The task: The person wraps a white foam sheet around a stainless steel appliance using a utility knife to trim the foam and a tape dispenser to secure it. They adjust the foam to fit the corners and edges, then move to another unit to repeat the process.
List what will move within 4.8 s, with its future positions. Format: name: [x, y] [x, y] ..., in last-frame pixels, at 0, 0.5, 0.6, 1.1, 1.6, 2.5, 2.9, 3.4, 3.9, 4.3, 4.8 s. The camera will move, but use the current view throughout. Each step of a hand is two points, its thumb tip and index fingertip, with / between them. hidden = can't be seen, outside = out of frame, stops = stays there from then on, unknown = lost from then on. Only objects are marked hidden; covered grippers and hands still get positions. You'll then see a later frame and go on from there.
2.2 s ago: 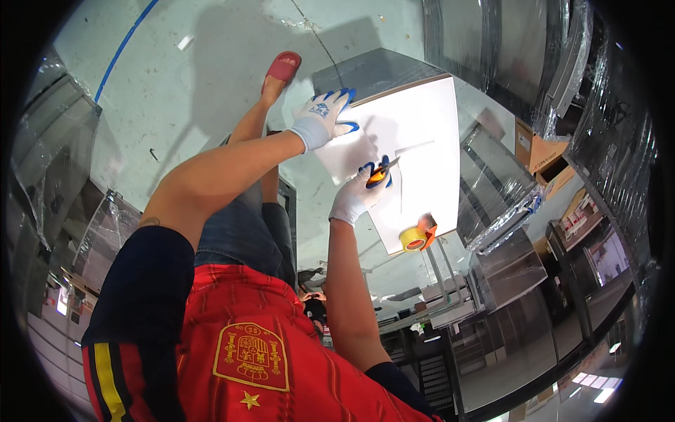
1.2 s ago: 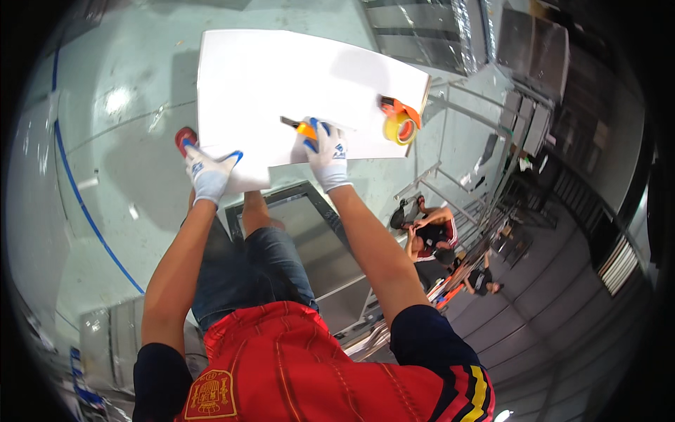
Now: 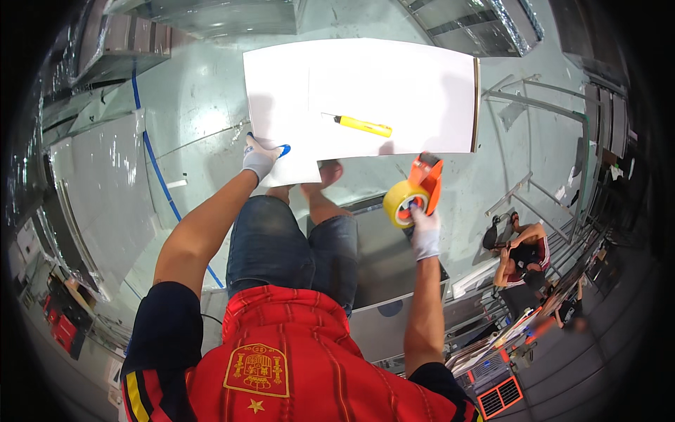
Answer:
orange tape dispenser: [415, 193] [383, 218] [383, 220] [363, 210] [349, 169] [310, 158] [297, 110] [293, 106] [297, 106] [281, 107] [295, 108]
white foam sheet: [285, 137] [284, 135] [285, 132] [277, 120] [259, 135] [270, 105] [258, 115] [258, 115] [260, 110] [261, 114] [266, 118]
left hand: [286, 149]/[244, 136] [286, 144]/[249, 131] [286, 141]/[250, 129] [275, 123]/[247, 107] [317, 128]/[322, 136] [296, 74]/[295, 65] [299, 24]/[297, 16] [302, 20]/outside [302, 60]/[311, 35] [262, 75]/[259, 59] [256, 105]/[256, 88]
right hand: [413, 205]/[417, 194] [386, 230]/[391, 216] [385, 232]/[391, 219] [368, 219]/[376, 207] [343, 187]/[369, 174] [294, 183]/[336, 155] [275, 140]/[321, 101] [275, 124]/[301, 97] [280, 118]/[309, 95] [270, 124]/[300, 93] [283, 122]/[313, 94]

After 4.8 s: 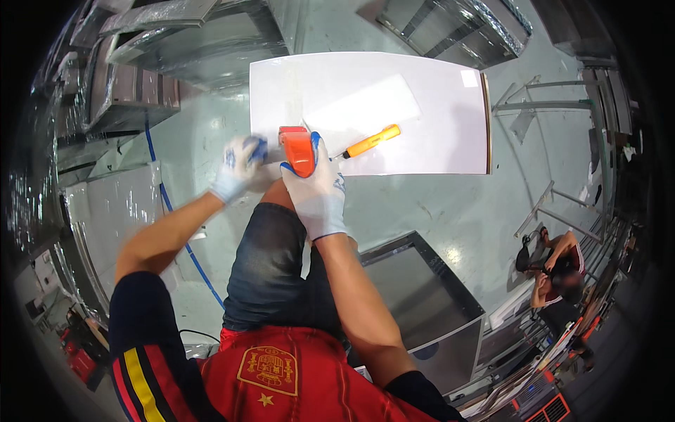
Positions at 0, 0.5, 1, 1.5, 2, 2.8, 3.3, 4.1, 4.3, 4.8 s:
orange tape dispenser: [297, 151] [294, 165] [301, 178] [298, 178] [309, 232] [303, 230] [309, 224] [304, 182] [306, 204] [304, 271]
white foam sheet: [268, 164] [262, 175] [268, 184] [269, 184] [276, 183] [296, 181] [300, 179] [250, 129] [243, 130] [276, 172]
left hand: [261, 153]/[260, 135] [275, 153]/[276, 135] [282, 169]/[282, 152] [281, 200]/[293, 161] [284, 197]/[284, 151] [287, 179]/[296, 137] [290, 174]/[308, 147] [261, 154]/[278, 152] [261, 170]/[270, 163] [283, 183]/[303, 145]
right hand: [286, 167]/[314, 134] [284, 186]/[307, 152] [294, 208]/[315, 169] [291, 205]/[318, 168] [300, 261]/[323, 233] [295, 252]/[306, 235] [302, 241]/[311, 225] [302, 188]/[306, 182] [298, 217]/[314, 203] [292, 284]/[314, 271]

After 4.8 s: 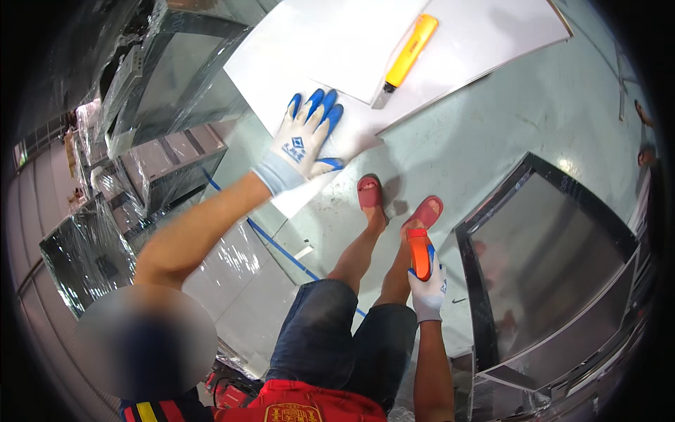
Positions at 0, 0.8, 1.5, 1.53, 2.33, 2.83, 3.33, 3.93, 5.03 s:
orange tape dispenser: [420, 253] [408, 237] [346, 265] [344, 265] [372, 241] [367, 249] [374, 199] [353, 162] [385, 267]
white foam sheet: [322, 153] [322, 159] [318, 159] [318, 159] [318, 159] [318, 159] [323, 130] [293, 124] [314, 159]
left hand: [340, 162]/[336, 105] [317, 148]/[303, 108] [322, 213]/[327, 216] [322, 212]/[327, 214] [272, 65]/[239, 44] [298, 82]/[267, 50] [318, 189]/[329, 148] [304, 164]/[321, 152] [362, 218]/[370, 221]
right hand: [410, 273]/[431, 248] [397, 266]/[429, 235] [354, 303]/[362, 266] [351, 303]/[360, 266] [366, 275]/[390, 238] [370, 286]/[385, 254] [379, 222]/[378, 201] [354, 172]/[359, 158] [382, 303]/[396, 274]

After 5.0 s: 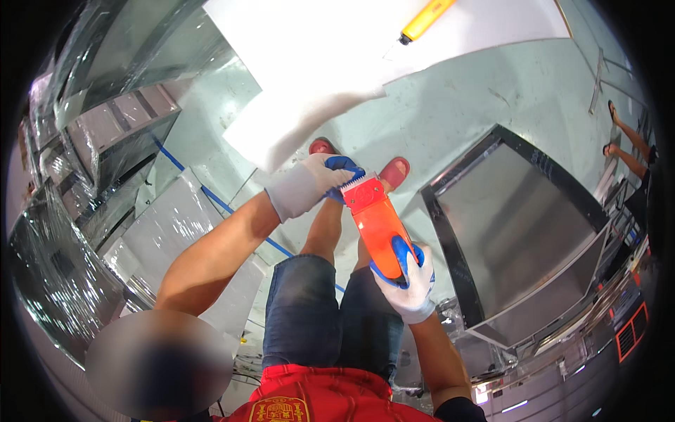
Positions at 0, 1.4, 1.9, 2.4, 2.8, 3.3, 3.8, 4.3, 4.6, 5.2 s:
orange tape dispenser: [379, 227] [384, 191] [349, 116] [392, 184] [429, 219] [375, 118] [297, 117] [235, 137] [199, 143] [207, 159]
white foam sheet: [297, 114] [297, 114] [281, 102] [318, 115] [331, 97] [359, 76] [274, 141] stops
left hand: [354, 174]/[359, 178] [295, 26]/outside [335, 124]/[346, 104] [339, 118]/[353, 108] [331, 124]/[304, 133] [330, 86]/[327, 99] [233, 158]/[262, 131] [252, 131]/[260, 123] [287, 99]/[295, 95] [337, 74]/[340, 77]
right hand: [375, 266]/[394, 234] [385, 220]/[393, 191] [352, 132]/[353, 110] [390, 208]/[405, 175] [430, 258]/[448, 210] [419, 185]/[380, 101] [375, 145]/[258, 121] [263, 174]/[202, 137] [191, 215]/[163, 144] [205, 194]/[189, 147]

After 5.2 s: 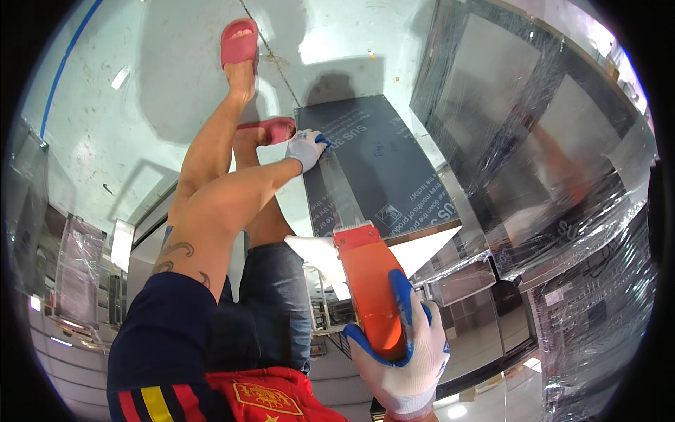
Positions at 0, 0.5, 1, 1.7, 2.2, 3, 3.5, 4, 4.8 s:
orange tape dispenser: [372, 287] [373, 288] [377, 275] [370, 312] [364, 305] [355, 295] [357, 315] [359, 310] [360, 298]
white foam sheet: [322, 256] [322, 256] [330, 250] [338, 247] [330, 234] [336, 247] stops
left hand: [326, 144]/[319, 138] [332, 157]/[331, 141] [341, 282]/[342, 239] [333, 264]/[324, 213] [333, 212]/[344, 187] [346, 242]/[349, 211] [331, 275]/[341, 261] [356, 287]/[366, 275] [324, 265]/[347, 249]
right hand: [355, 339]/[402, 278] [354, 329]/[402, 269] [362, 310]/[406, 253] [357, 340]/[389, 307] [350, 333]/[378, 306] [343, 322]/[365, 301] [349, 333]/[364, 319] [350, 328]/[367, 318] [357, 308]/[369, 290]

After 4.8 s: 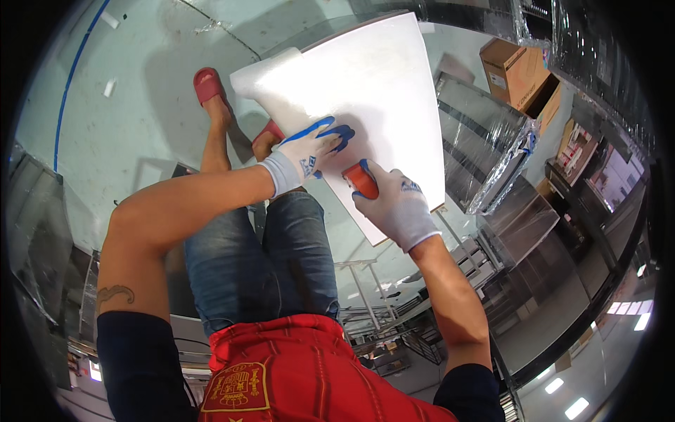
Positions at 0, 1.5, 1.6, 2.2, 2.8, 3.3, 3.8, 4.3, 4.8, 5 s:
orange tape dispenser: [361, 181] [293, 154] [277, 141] [290, 111] [290, 114] [327, 174] [374, 236] [349, 194] [357, 200] [358, 222]
white foam sheet: [287, 100] [287, 100] [287, 100] [287, 100] [287, 100] [299, 105] [296, 107] [303, 100] stops
left hand: [313, 174]/[334, 143] [258, 116]/[276, 117] [255, 107]/[268, 111] [270, 65]/[268, 67] [285, 75]/[284, 68] [274, 79]/[271, 74] [297, 119]/[302, 81] [327, 189]/[350, 164] [336, 194]/[352, 170] [350, 193]/[368, 180]
right hand: [360, 197]/[370, 168] [318, 222]/[310, 146] [295, 212]/[292, 130] [271, 179]/[320, 87] [277, 172]/[315, 96] [327, 228]/[344, 163] [370, 269]/[385, 227] [347, 209]/[357, 180] [339, 186]/[352, 184] [349, 212]/[360, 192]

